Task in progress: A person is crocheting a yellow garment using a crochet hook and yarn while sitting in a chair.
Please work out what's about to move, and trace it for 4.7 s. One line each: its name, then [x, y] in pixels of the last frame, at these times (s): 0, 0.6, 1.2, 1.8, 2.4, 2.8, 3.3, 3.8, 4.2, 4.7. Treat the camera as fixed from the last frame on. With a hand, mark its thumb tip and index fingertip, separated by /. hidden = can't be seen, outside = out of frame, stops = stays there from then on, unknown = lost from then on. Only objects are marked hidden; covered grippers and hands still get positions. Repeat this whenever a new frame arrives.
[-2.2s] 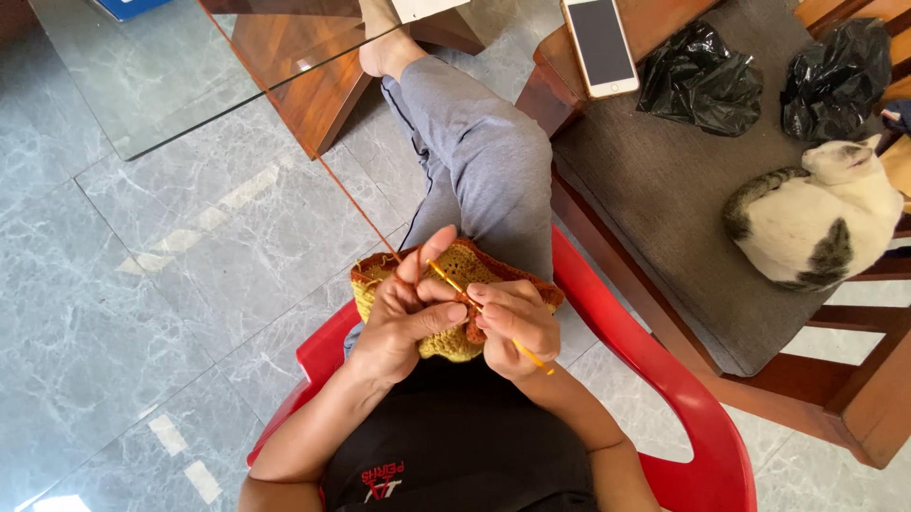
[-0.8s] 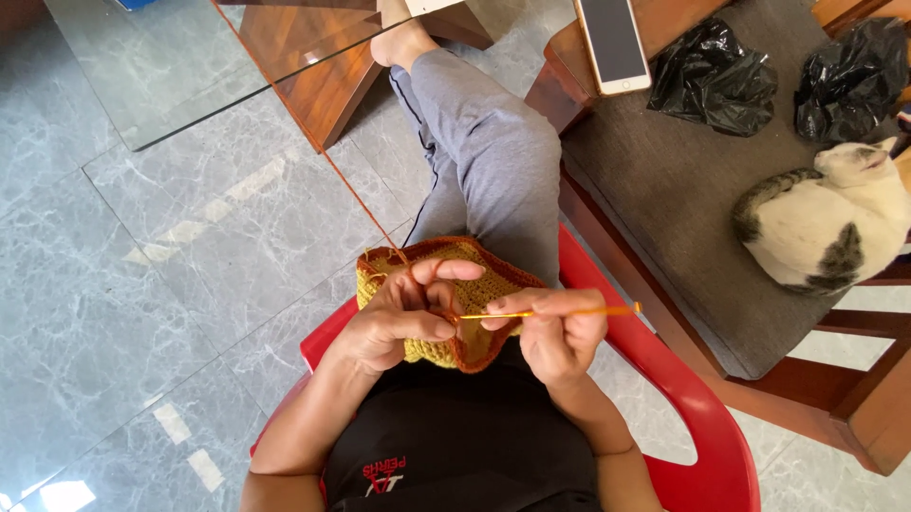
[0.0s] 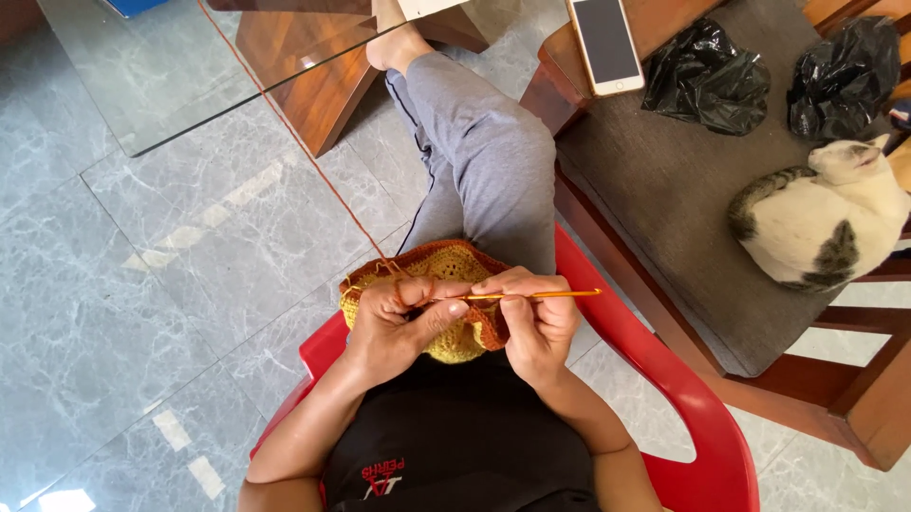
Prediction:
golden crochet hook: [530, 294] [476, 245] [512, 282] [519, 271] [518, 316] [481, 321] [525, 309] [536, 289] [509, 321] [516, 329]
yellow crocheted garment with orange trim: [444, 302] [462, 298] [462, 322] [457, 330] [460, 328] [461, 324] [455, 333] stops
orange yarn strand: [322, 175] [263, 166] [293, 169] [305, 178] [306, 177] [333, 177] [310, 179] [256, 171] [310, 170] [301, 174]
left hand: [466, 306]/[470, 285] [403, 271]/[404, 270] [462, 295]/[444, 230] [450, 306]/[445, 254] [446, 295]/[442, 259] [455, 300]/[446, 241] [459, 315]/[443, 296] [408, 288]/[393, 304] [463, 310]/[391, 215] [457, 332]/[427, 228]
right hand: [511, 295]/[510, 294] [520, 222]/[525, 221] [484, 276]/[478, 261] [516, 268]/[500, 270] [495, 303]/[507, 301] [475, 301]/[453, 309] [494, 304]/[490, 302] [530, 289]/[518, 293] [483, 315]/[487, 310] [498, 316]/[494, 318]

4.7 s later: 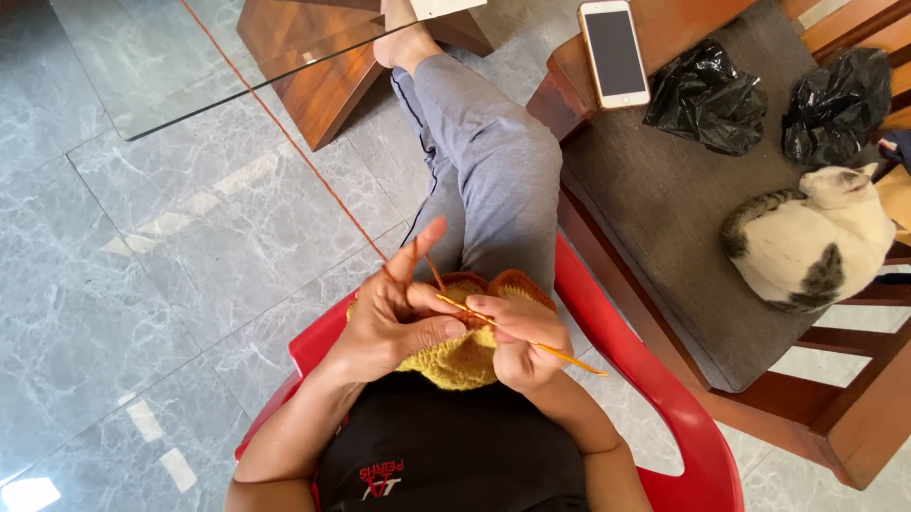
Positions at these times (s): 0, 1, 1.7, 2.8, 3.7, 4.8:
golden crochet hook: [521, 336] [481, 314] [548, 325] [496, 314] [500, 343] [542, 295]
orange yarn strand: [312, 168] [309, 166] [310, 167] [314, 167] [300, 167] [261, 161]
left hand: [460, 337]/[435, 230] [463, 308]/[421, 223] [443, 321]/[450, 250] [464, 319]/[446, 236] [451, 302]/[436, 247] [425, 284]/[395, 310]
right hand: [504, 322]/[499, 324] [472, 306]/[470, 304] [550, 327]/[537, 320] [482, 311]/[474, 310] [488, 328]/[477, 322] [543, 296]/[534, 296]

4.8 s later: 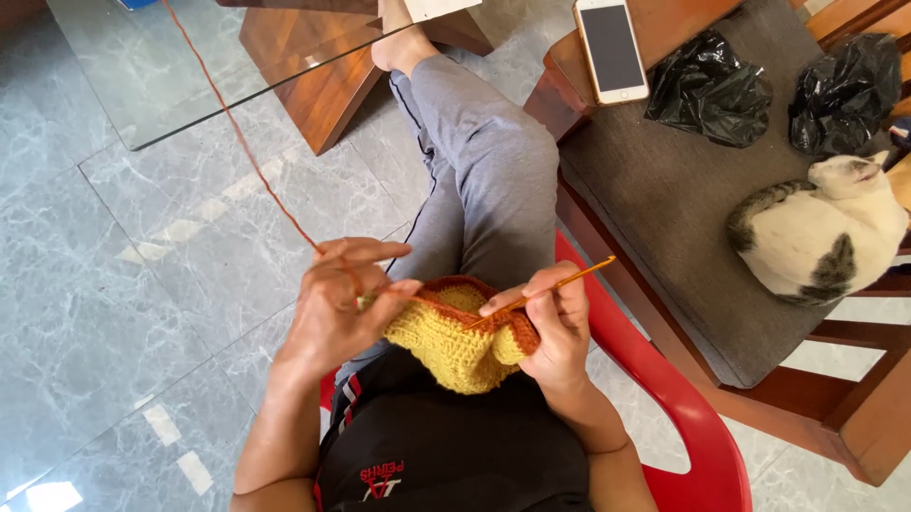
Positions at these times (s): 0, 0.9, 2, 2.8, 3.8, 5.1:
golden crochet hook: [539, 293] [518, 313] [497, 325] [530, 342] [540, 330] [547, 308]
orange yarn strand: [256, 166] [344, 172] [325, 172] [334, 174] [335, 178] [341, 183]
left hand: [421, 284]/[393, 311] [460, 325]/[394, 210] [455, 319]/[401, 213] [447, 317]/[420, 218] [458, 320]/[430, 226] [452, 299]/[454, 281]
right hand: [540, 294]/[532, 295] [511, 308]/[506, 308] [479, 316]/[481, 319] [511, 334]/[512, 332] [524, 317]/[524, 319] [537, 309]/[533, 303]

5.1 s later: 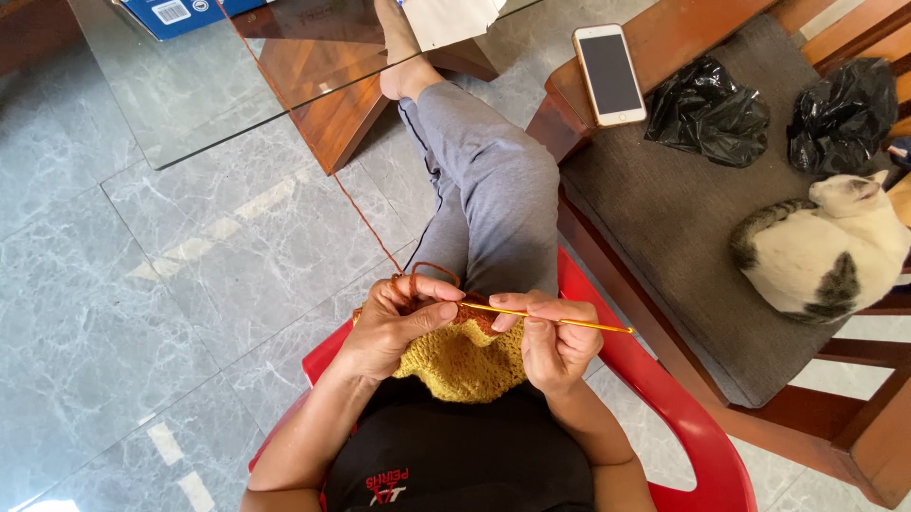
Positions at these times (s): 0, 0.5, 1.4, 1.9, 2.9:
golden crochet hook: [545, 317] [537, 323] [528, 295] [515, 295] [499, 321]
orange yarn strand: [350, 199] [351, 200] [334, 208] [341, 198] [343, 206]
left hand: [455, 310]/[456, 293] [454, 304]/[452, 291] [411, 261]/[429, 261] [454, 335]/[372, 214] [476, 334]/[401, 229]
right hand: [536, 318]/[532, 313] [518, 320]/[522, 316] [536, 294]/[526, 294] [519, 291]/[514, 287] [489, 312]/[484, 313]

